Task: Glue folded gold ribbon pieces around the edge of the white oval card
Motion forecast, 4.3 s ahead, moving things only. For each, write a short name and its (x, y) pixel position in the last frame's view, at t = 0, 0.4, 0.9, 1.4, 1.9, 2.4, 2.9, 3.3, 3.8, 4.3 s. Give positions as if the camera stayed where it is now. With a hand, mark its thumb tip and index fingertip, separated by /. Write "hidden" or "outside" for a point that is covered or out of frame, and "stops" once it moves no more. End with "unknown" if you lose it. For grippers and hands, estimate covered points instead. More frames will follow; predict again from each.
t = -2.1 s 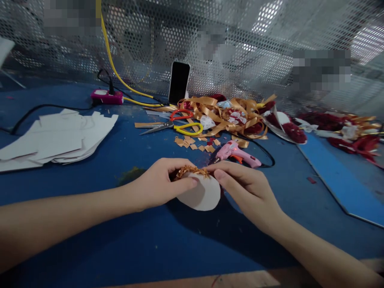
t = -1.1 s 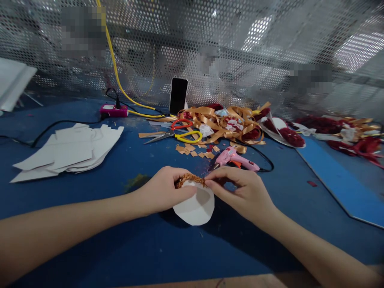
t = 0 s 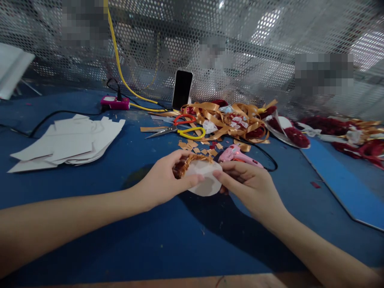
white oval card with gold ribbon trim: (203, 176) (193, 171) (180, 181) stops
pink hot glue gun: (236, 155) (236, 155) (234, 154) (245, 141) (252, 136) (247, 139) (237, 147) (230, 161) (227, 166) (226, 166)
small gold ribbon piece: hidden hidden hidden hidden (184, 147) (182, 147) (217, 198) stops
left hand: (203, 176)/(196, 160) (188, 168)/(186, 150) (176, 179)/(181, 165) (180, 147)/(179, 141) (186, 147)/(183, 145) (182, 141)/(180, 145) (224, 241)/(222, 214) (219, 252)/(219, 213) (219, 250)/(223, 214) (218, 243)/(222, 212)
right hand: (212, 173)/(211, 172) (227, 158)/(222, 165) (237, 166)/(248, 166) (247, 152)/(256, 153) (247, 147)/(255, 147) (243, 149)/(253, 152) (235, 159)/(243, 156) (234, 171)/(239, 166) (233, 174)/(236, 170) (233, 173)/(234, 170)

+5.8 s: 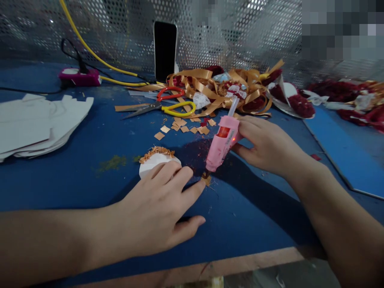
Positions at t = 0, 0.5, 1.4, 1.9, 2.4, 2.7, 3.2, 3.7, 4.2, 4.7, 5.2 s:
pink hot glue gun: (224, 142) (238, 132) (220, 128) stops
small gold ribbon piece: (207, 180) (206, 179) (206, 179) (207, 180) (206, 179) (206, 178) (207, 179) (205, 178) (206, 168) (200, 179) (201, 178)
left hand: (201, 215)/(206, 183) (201, 217)/(204, 185) (198, 214)/(200, 190) (199, 214)/(202, 187) (196, 209)/(192, 196) (195, 209)/(199, 197) (199, 212)/(204, 188) (199, 213)/(203, 185) (198, 205)/(205, 197) (190, 168)/(194, 196) (195, 177)/(195, 191)
right hand: (230, 142)/(229, 140) (238, 133)/(232, 116) (216, 162)/(216, 165) (217, 178)/(212, 183) (216, 178)/(216, 183) (218, 179)/(217, 183) (219, 180)/(217, 180) (217, 181)/(214, 182) (214, 169)/(215, 171) (220, 188)/(208, 184) (218, 187)/(206, 180)

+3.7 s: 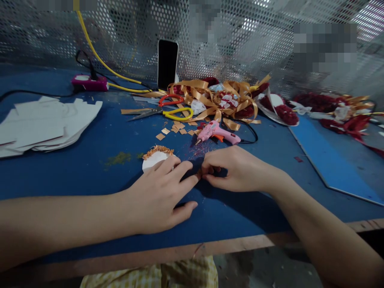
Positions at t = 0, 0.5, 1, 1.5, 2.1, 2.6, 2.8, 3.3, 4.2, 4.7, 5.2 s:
small gold ribbon piece: (200, 174) (201, 164) (195, 171) (196, 171) (197, 171) (199, 168) (200, 167) (200, 169) (204, 161) (201, 171) (201, 171)
left hand: (194, 201)/(198, 179) (193, 192)/(199, 187) (187, 161)/(190, 184) (191, 170)/(191, 181) (191, 170)/(192, 177) (196, 170)/(201, 169) (197, 171)/(199, 171) (196, 171)/(197, 173) (193, 178)/(205, 163) (199, 169)/(198, 174) (197, 169)/(195, 176)
right hand: (210, 176)/(208, 177) (208, 164)/(209, 166) (211, 178)/(201, 173) (210, 177)/(200, 170) (201, 167)/(198, 168) (203, 167)/(200, 170) (202, 167)/(200, 170) (202, 168)/(204, 172) (205, 160)/(207, 165) (204, 168)/(200, 172) (203, 168)/(201, 170)

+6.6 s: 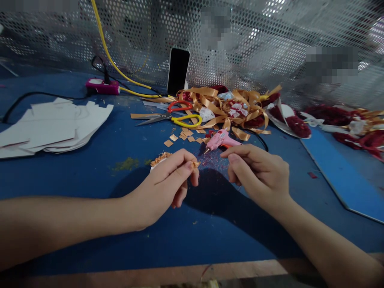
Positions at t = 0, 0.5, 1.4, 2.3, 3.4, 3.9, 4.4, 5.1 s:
small gold ribbon piece: (196, 164) (204, 177) (213, 185) (212, 184) (201, 168) (198, 167) stops
scissors with red and yellow handles: (169, 117) (169, 117) (169, 117) (175, 101) (234, 177) (232, 177) (231, 177) (243, 172)
left hand: (193, 163)/(194, 176) (202, 175)/(199, 188) (218, 195)/(210, 193) (214, 193)/(207, 189) (210, 170)/(203, 176) (203, 171)/(201, 174) (198, 171)/(202, 172) (202, 169)/(200, 171)
right hand: (230, 157)/(222, 157) (215, 153)/(208, 153) (179, 99)/(175, 98) (191, 102)/(188, 94) (223, 187)/(234, 169) (221, 188)/(233, 172) (220, 188)/(235, 175) (226, 188)/(241, 168)

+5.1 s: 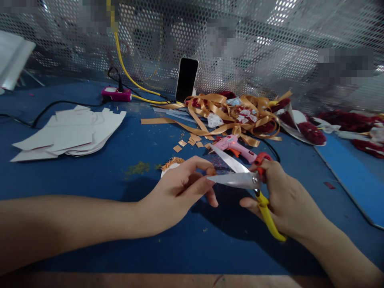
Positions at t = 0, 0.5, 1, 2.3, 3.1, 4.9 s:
small gold ribbon piece: (211, 172) hidden hidden (214, 179) (212, 183) hidden
scissors with red and yellow handles: (254, 181) (246, 186) (246, 186) (270, 158) (239, 131) hidden
left hand: (214, 177)/(211, 179) (205, 185)/(211, 194) (201, 189)/(213, 195) (211, 180)/(210, 186) (205, 188)/(204, 192) (207, 200)/(202, 196)
right hand: (237, 197)/(252, 176) (237, 198)/(249, 181) (239, 200)/(254, 185) (250, 170)/(273, 168) (213, 161)/(225, 156) unknown

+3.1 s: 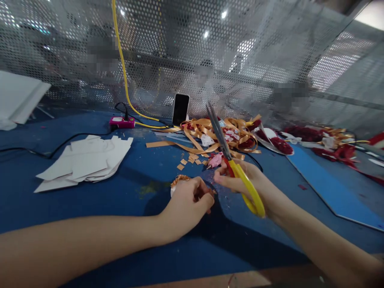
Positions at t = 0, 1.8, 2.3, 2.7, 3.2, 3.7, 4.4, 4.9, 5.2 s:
small gold ribbon piece: (214, 193) hidden hidden hidden (215, 191) (223, 198) (226, 208) (164, 192) (175, 214)
scissors with red and yellow handles: (227, 154) hidden hidden (246, 205) (253, 188) (186, 140) (183, 144) stops
left hand: (208, 198)/(208, 201) (212, 207)/(208, 204) (213, 210)/(210, 207) (211, 209)/(211, 212) (217, 196)/(209, 202) (225, 201)/(225, 207) (227, 208)/(223, 214) (166, 195)/(160, 196) (173, 215)/(172, 216)

